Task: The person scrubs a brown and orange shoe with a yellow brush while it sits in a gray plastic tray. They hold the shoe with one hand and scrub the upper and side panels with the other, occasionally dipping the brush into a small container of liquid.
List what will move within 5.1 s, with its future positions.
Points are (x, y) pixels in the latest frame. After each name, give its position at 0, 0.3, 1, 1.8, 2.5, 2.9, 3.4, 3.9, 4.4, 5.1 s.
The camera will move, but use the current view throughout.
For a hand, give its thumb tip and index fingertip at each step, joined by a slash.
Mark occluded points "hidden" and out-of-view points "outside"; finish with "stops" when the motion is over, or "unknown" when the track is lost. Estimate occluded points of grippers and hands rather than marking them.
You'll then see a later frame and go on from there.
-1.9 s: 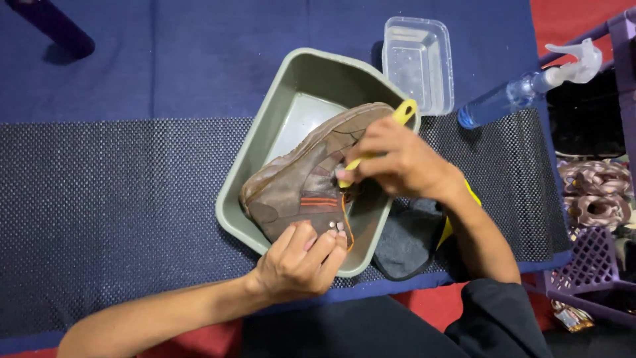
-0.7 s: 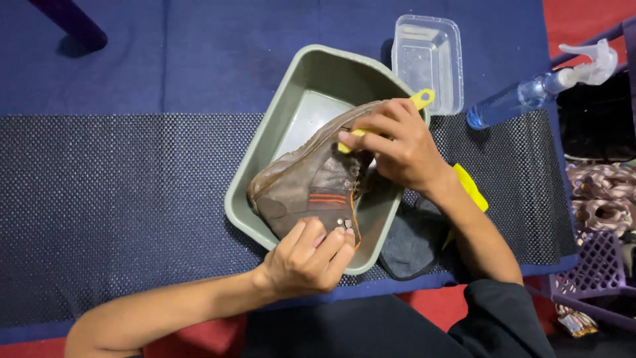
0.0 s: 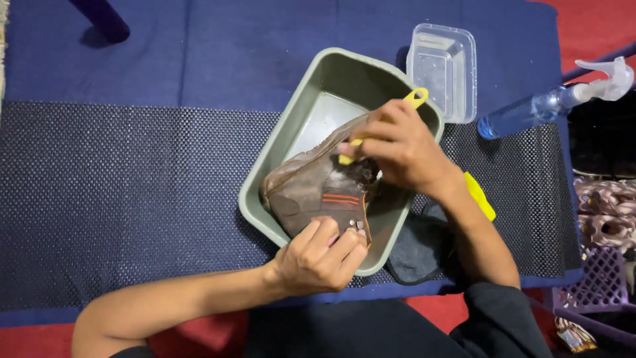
yellow scrub brush: (383, 126) (368, 147) (362, 151) (378, 132) (377, 150) (377, 158) (388, 161) (383, 172) (392, 159) (395, 149)
left hand: (363, 228)/(345, 254) (363, 230)/(344, 255) (362, 230)/(348, 254) (363, 230)/(349, 250) (363, 231)/(350, 250) (363, 227)/(356, 244) (364, 232)/(355, 244) (365, 232)/(359, 239) stops
right hand: (361, 137)/(342, 149) (336, 183)/(327, 178) (339, 178)/(326, 182) (348, 164)/(341, 166) (362, 167)/(345, 176) (363, 177)/(340, 186) (385, 176)/(378, 197) (369, 196)/(349, 207) (384, 183)/(387, 195) (379, 165)/(364, 179)

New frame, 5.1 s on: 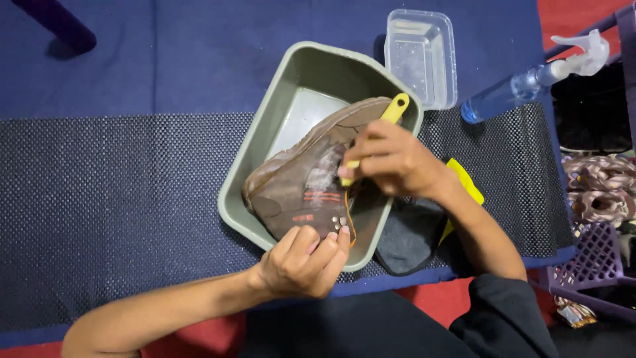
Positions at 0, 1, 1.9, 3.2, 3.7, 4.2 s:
yellow scrub brush: (375, 139) (362, 136) (345, 132) (364, 122) (367, 127) (389, 111)
right hand: (360, 156)/(346, 172) (343, 173)/(329, 163) (320, 177)/(328, 173) (339, 146)/(333, 151) (338, 156)/(337, 164) (360, 130)/(354, 143)

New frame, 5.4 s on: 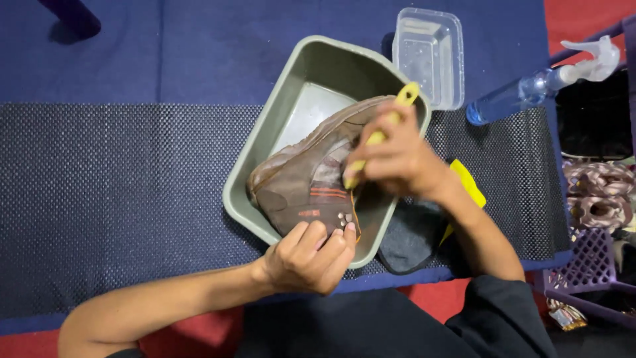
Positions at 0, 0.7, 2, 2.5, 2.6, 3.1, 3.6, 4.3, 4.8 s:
yellow scrub brush: (380, 136) (381, 137) (390, 127) (376, 146) (384, 133) (379, 134) (350, 140) (362, 128) (390, 110)
left hand: (352, 222)/(347, 234) (353, 223)/(349, 229) (352, 222)/(349, 229) (352, 222)/(348, 230) (353, 221)/(349, 228) (342, 230)/(354, 225) stops
right hand: (363, 171)/(357, 179) (359, 166)/(350, 185) (359, 156)/(372, 161) (352, 185)/(341, 187) (349, 166)/(363, 166) (354, 162)/(353, 165) (321, 187)/(322, 186) (329, 156)/(343, 164) (352, 131)/(367, 142)

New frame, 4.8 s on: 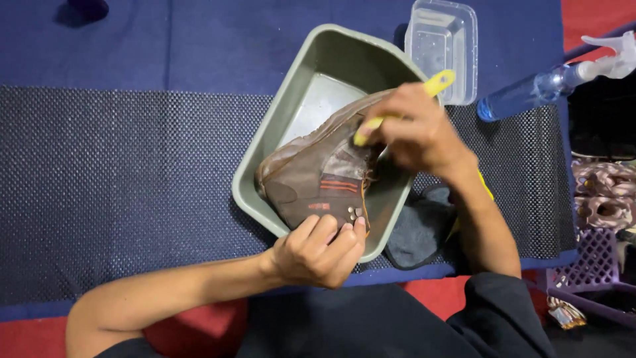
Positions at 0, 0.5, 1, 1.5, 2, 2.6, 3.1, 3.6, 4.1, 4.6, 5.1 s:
yellow scrub brush: (403, 107) (411, 95) (406, 96) (486, 64) (496, 59) (408, 99) (402, 91) (391, 98) (377, 100) (386, 95) (405, 90)
left hand: (348, 226)/(365, 218) (350, 226)/(366, 220) (349, 225)/(367, 219) (362, 220)/(357, 225) (362, 218)/(358, 223) (362, 218)/(357, 226) stops
right hand: (365, 127)/(378, 139) (379, 113)/(390, 122) (371, 109)/(375, 119) (447, 62)/(448, 50) (456, 54)/(457, 45) (382, 107)/(360, 116) (374, 99)/(363, 120) (349, 116)/(351, 131) (363, 118)/(341, 125) (354, 113)/(346, 118) (373, 99)/(369, 111)

